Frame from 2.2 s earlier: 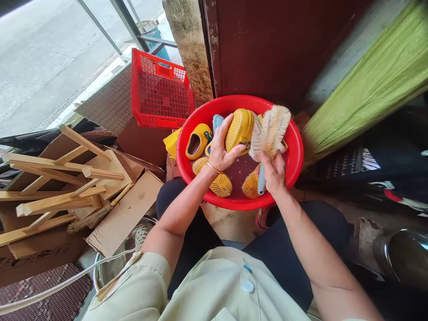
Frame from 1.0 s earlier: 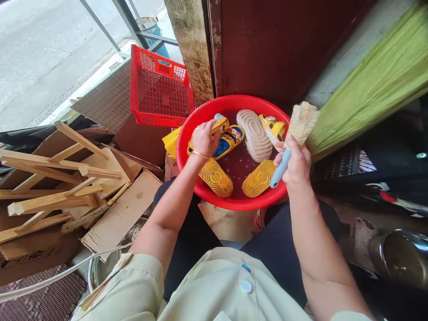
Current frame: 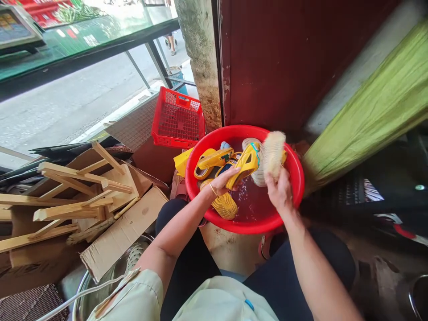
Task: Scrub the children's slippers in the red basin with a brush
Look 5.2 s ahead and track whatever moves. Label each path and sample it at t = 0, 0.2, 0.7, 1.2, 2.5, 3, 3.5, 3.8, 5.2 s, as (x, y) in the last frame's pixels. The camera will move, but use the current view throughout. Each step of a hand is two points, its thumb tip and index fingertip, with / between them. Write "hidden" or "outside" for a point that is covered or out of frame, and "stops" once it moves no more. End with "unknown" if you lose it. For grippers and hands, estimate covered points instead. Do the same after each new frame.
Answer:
scrub brush with blue handle: (259, 171) (249, 172) (244, 169) (263, 165) (261, 171) (252, 187) (235, 201) (244, 194) (297, 170)
yellow clog with green insole: (244, 165) (230, 167) (234, 175) (238, 184) (219, 163) (232, 169) (226, 161) (223, 156) (219, 146)

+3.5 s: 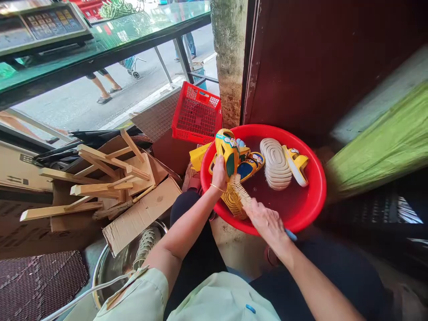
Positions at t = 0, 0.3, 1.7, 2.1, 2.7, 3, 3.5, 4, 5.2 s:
scrub brush with blue handle: (249, 202) (259, 195) (323, 177) (333, 175) (315, 172) (280, 178) (262, 177) (255, 198) (258, 189)
yellow clog with green insole: (249, 160) (246, 155) (239, 144) (243, 144) stops
yellow slipper with blue insole: (296, 165) (296, 165) (296, 165) (296, 165) (278, 179) (268, 187) (255, 183) (252, 179) (258, 174)
right hand: (244, 209)/(251, 206) (251, 196)/(258, 196) (313, 172)/(313, 174) (327, 172)/(321, 174) (304, 176)/(304, 173) (277, 185)/(282, 176) (265, 189)/(269, 185) (257, 206)/(262, 205) (258, 194)/(260, 193)

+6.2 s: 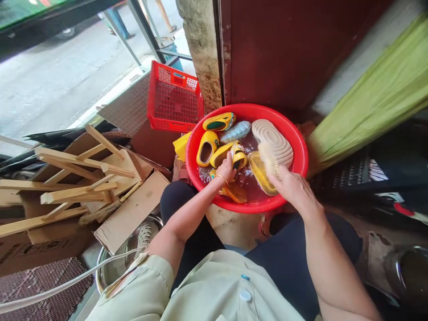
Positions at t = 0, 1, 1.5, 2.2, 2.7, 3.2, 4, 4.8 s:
scrub brush with blue handle: (271, 165) (253, 173) (258, 168) (265, 159) (271, 155) (257, 159) (247, 163) (282, 154)
yellow slipper with blue insole: (235, 156) (220, 124) (228, 142) (242, 151) (257, 160) stops
yellow slipper with blue insole: (261, 173) (261, 173) (253, 164) (238, 149) (246, 154) (247, 152) (249, 149) (250, 143)
left hand: (235, 169)/(229, 152) (216, 139)/(211, 125) (230, 155)/(227, 142) (239, 152)/(236, 148) (234, 162)/(233, 146) unknown
right hand: (268, 176)/(273, 176) (256, 185)/(263, 160) unknown

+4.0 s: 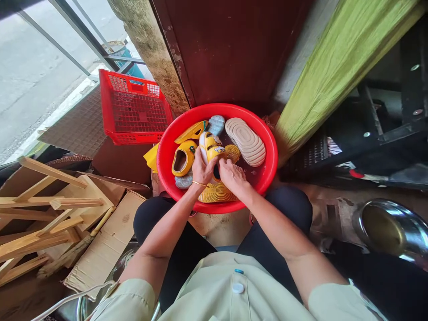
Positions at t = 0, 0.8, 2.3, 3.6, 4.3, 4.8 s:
scrub brush with blue handle: (223, 163) (252, 148) (233, 166) (226, 165) (240, 154) (241, 155)
cream white clog: (245, 141) (245, 141) hidden hidden (205, 141) (223, 141)
left hand: (217, 158)/(204, 146) (247, 158)/(252, 147) unknown
right hand: (223, 166)/(222, 165) (252, 160)/(255, 146) (228, 168)/(230, 167) (233, 178)/(226, 166) (231, 161)/(233, 154) (230, 161)/(227, 155)

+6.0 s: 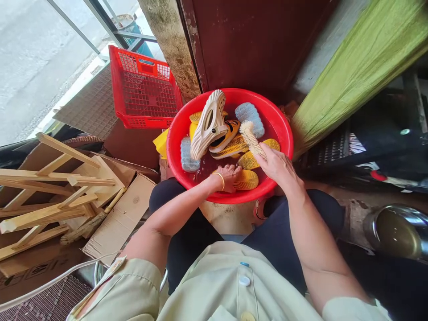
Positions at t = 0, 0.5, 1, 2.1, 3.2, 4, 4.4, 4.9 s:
scrub brush with blue handle: (253, 143) (245, 139) (246, 137) (246, 134) (264, 146) (245, 141) (244, 149) (240, 151)
yellow clog with green insole: (241, 179) (224, 148) (220, 141) (216, 136) (226, 127) (236, 154) (237, 152) (232, 140)
left hand: (234, 191)/(241, 166) (223, 138)/(232, 143) (209, 131)/(225, 133) (206, 129)/(219, 128) (229, 144)/(221, 127) (239, 155)/(237, 154) (231, 164)/(227, 160) (226, 153)/(225, 146)
right hand: (257, 156)/(258, 145) (247, 158)/(248, 144) (249, 156)/(249, 142) (247, 154)/(246, 138) (257, 143)/(259, 138) (247, 149)/(246, 141) (248, 163)/(249, 151) (240, 161)/(244, 145)

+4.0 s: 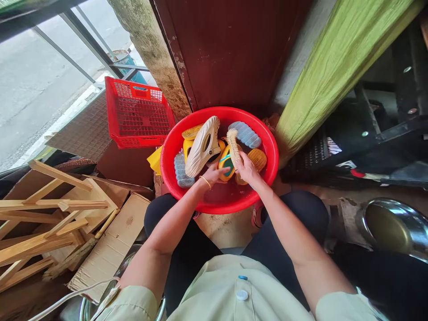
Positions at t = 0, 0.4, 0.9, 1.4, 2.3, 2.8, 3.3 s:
scrub brush with blue handle: (235, 152) (235, 159) (231, 162) (230, 161) (246, 170) (241, 182) (259, 169)
yellow clog with green insole: (227, 164) (228, 162) (222, 151) (227, 152) (227, 162) (232, 158) hidden
left hand: (230, 165)/(229, 164) (224, 175)/(220, 171) (218, 164)/(217, 157) (229, 173)/(227, 160) (222, 160)/(224, 162) (228, 168)/(226, 165) unknown
right hand: (237, 159)/(236, 152) (240, 171)/(240, 161) (231, 171)/(234, 156) (234, 172)/(235, 158) (244, 167)/(245, 160) (235, 172)/(234, 173) (254, 168)/(250, 163)

